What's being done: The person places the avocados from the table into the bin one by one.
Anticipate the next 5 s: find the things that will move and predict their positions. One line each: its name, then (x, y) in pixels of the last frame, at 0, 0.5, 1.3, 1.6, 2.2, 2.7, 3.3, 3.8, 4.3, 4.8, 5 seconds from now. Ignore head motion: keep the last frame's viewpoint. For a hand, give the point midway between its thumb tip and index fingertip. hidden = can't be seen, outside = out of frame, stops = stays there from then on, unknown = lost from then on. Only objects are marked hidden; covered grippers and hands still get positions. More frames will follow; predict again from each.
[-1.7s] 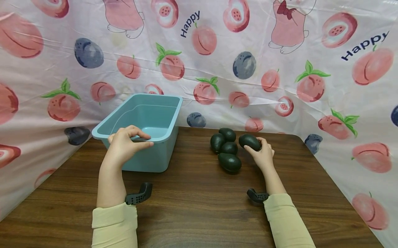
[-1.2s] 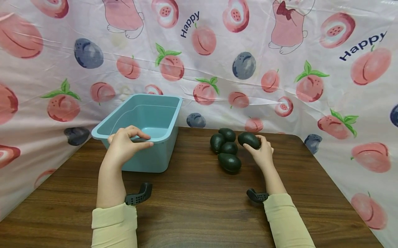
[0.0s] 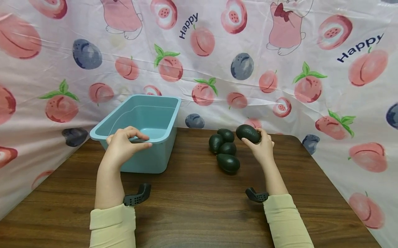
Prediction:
dark green avocado: (248, 134) (248, 131) (247, 129) (246, 128) (237, 128) (229, 127) (215, 127) (206, 127) (201, 128) (192, 126) (189, 125)
right hand: (241, 133) (241, 131) (241, 129) (239, 128) (230, 127) (222, 127) (208, 126) (199, 127) (194, 127) (186, 126) (183, 125)

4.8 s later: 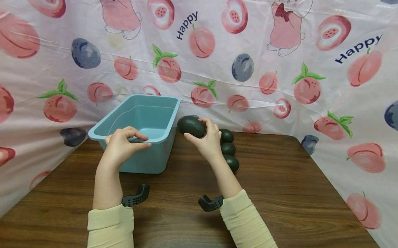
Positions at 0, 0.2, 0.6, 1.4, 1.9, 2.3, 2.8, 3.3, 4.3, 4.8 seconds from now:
dark green avocado: (191, 127) (188, 125) (181, 125) (171, 119) (167, 119) (162, 118) (160, 119) (156, 122) (157, 130) (145, 133)
right hand: (185, 127) (182, 126) (177, 124) (167, 121) (162, 120) (158, 119) (155, 119) (153, 120) (153, 124) unknown

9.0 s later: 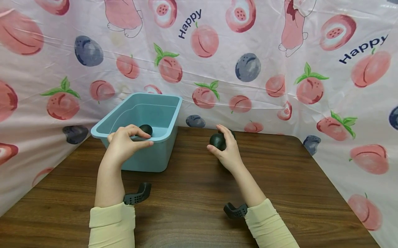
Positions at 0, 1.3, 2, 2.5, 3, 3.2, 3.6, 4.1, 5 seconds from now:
right hand: (205, 135) (218, 143) (224, 149) (225, 151) (224, 155) (224, 156) (224, 157) (223, 159) (223, 161)

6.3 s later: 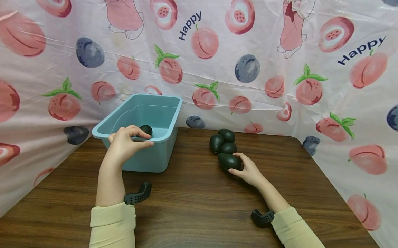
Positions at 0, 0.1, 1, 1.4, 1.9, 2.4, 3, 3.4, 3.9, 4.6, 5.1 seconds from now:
dark green avocado: (230, 162) (230, 162) (230, 158) (229, 157) (227, 154) (227, 152) (225, 150) (223, 147) (219, 144) (216, 143) (212, 141)
right hand: (223, 161) (223, 161) (223, 158) (223, 157) (220, 155) (221, 153) (218, 148) (215, 146) (212, 144) (208, 142) (204, 140)

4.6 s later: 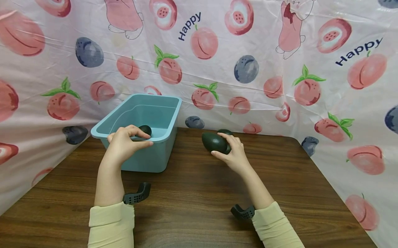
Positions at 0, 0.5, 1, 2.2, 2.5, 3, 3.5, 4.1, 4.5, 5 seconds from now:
dark green avocado: (215, 143) (210, 141) (205, 140) (191, 133) (188, 130) (182, 124) (177, 120) (168, 118) (165, 117) (162, 117)
right hand: (207, 142) (203, 140) (196, 139) (185, 133) (181, 130) (176, 123) (170, 119) (161, 116) (156, 116) (154, 116)

